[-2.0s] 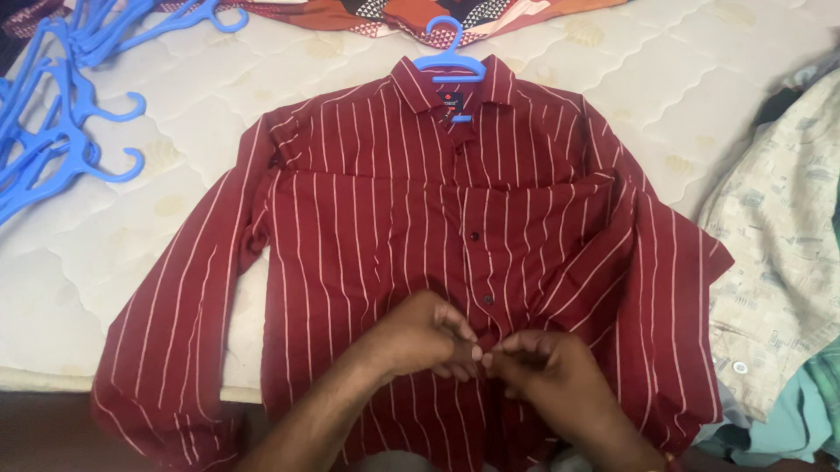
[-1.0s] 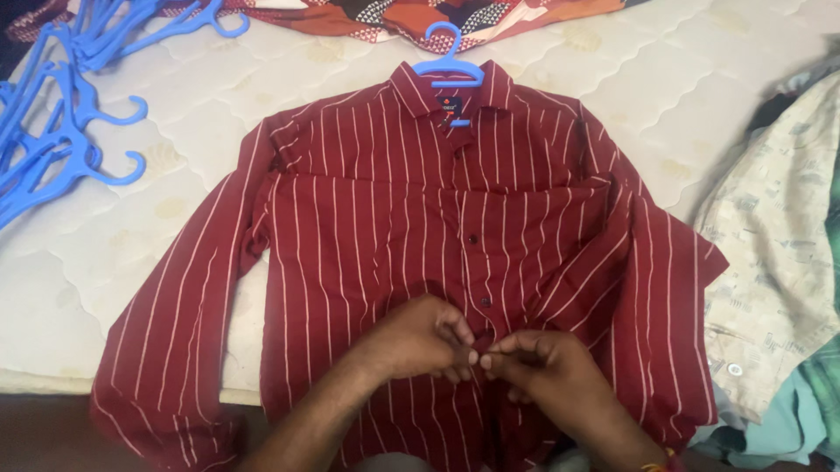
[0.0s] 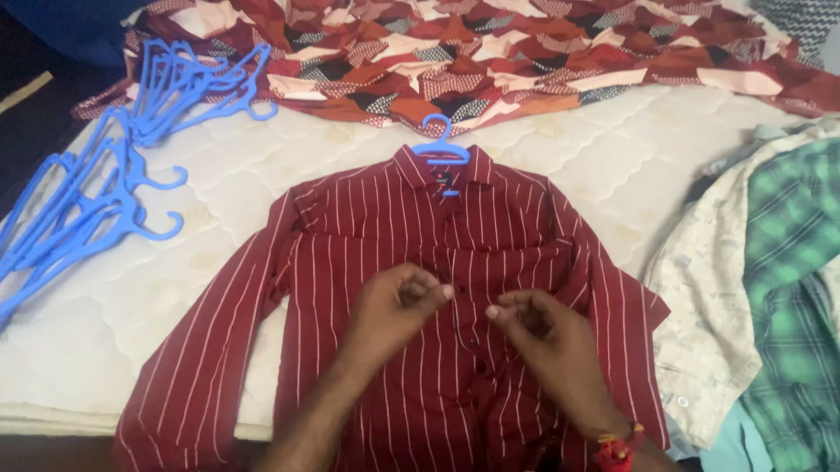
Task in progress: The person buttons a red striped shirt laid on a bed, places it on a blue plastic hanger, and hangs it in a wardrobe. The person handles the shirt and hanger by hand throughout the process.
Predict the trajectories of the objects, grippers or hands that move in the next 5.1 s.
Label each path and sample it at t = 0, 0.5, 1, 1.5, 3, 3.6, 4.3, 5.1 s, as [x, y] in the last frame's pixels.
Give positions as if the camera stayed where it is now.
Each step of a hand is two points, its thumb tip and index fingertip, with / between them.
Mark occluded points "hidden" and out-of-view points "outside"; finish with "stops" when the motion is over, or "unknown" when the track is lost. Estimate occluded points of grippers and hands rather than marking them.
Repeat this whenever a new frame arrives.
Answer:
red striped shirt: [440, 321] [440, 321] [440, 321] [443, 298] hidden hidden hidden hidden
left hand: [450, 293]/[436, 297] [421, 193]/[401, 199] [399, 179]/[384, 148] [391, 198]/[372, 171] unknown
right hand: [496, 317]/[503, 302] [502, 189]/[515, 183] [492, 172]/[503, 152] [487, 191]/[493, 160] unknown

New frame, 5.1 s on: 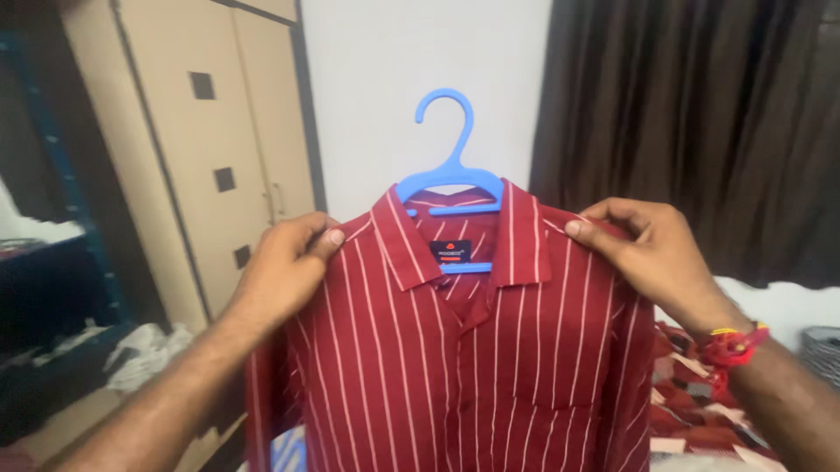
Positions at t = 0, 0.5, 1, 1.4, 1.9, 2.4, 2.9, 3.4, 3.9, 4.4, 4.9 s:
red striped shirt: [457, 387] [495, 302] [566, 269] [594, 281] [559, 301] [540, 303] [515, 310] [487, 324] [450, 307] [340, 274] [226, 243]
blue plastic hanger: [451, 170] [466, 72] [528, 13] [530, 56] [471, 72] [452, 73] [426, 73] [398, 111] [366, 92] [252, 67] [117, 28]
left hand: [337, 231]/[339, 237] [325, 147]/[324, 156] [391, 84]/[377, 124] [480, 111]/[448, 167] [448, 163]/[396, 186] [404, 182]/[358, 200] [351, 184]/[318, 192] [295, 226]/[280, 230] [229, 195]/[217, 199] [94, 180]/[86, 179] outside
right hand: [575, 225]/[572, 229] [598, 142]/[587, 154] [620, 111]/[602, 99] [586, 145]/[557, 152] [525, 147]/[509, 168] [519, 147]/[498, 154] [500, 147]/[479, 157] [489, 159]/[470, 166] [481, 146]/[466, 159] [396, 118]/[394, 136] [268, 63]/[289, 84]

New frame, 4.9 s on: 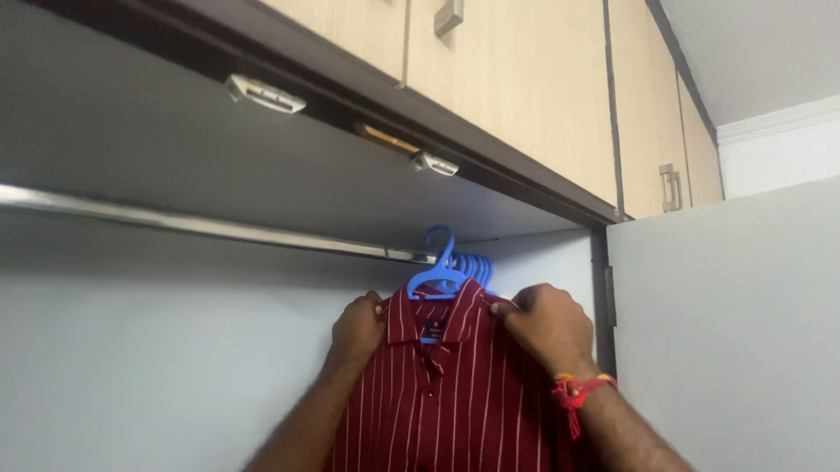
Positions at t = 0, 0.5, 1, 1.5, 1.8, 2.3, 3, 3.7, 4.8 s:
red striped shirt: [440, 406] [450, 386] [451, 377] [465, 376] [476, 378] [489, 387] [505, 420] [526, 429] [512, 444]
blue plastic hanger: [440, 269] [438, 267] [434, 265] [447, 259] [455, 259] [465, 267] [484, 294] [500, 296] [476, 306]
left hand: [379, 303]/[379, 307] [396, 302]/[396, 305] [404, 302]/[399, 303] [408, 292]/[412, 291] [419, 292]/[421, 293] [435, 304]/[433, 292] [488, 308]/[456, 297] [500, 325]/[497, 327] [479, 338]/[476, 332]
right hand: [493, 307]/[513, 316] [481, 296]/[499, 300] [480, 302]/[494, 299] [528, 354]/[539, 361] [574, 394]/[598, 389] [584, 391]/[614, 410] [566, 379]/[588, 347] [646, 427]/[651, 440] [631, 379]/[640, 396]

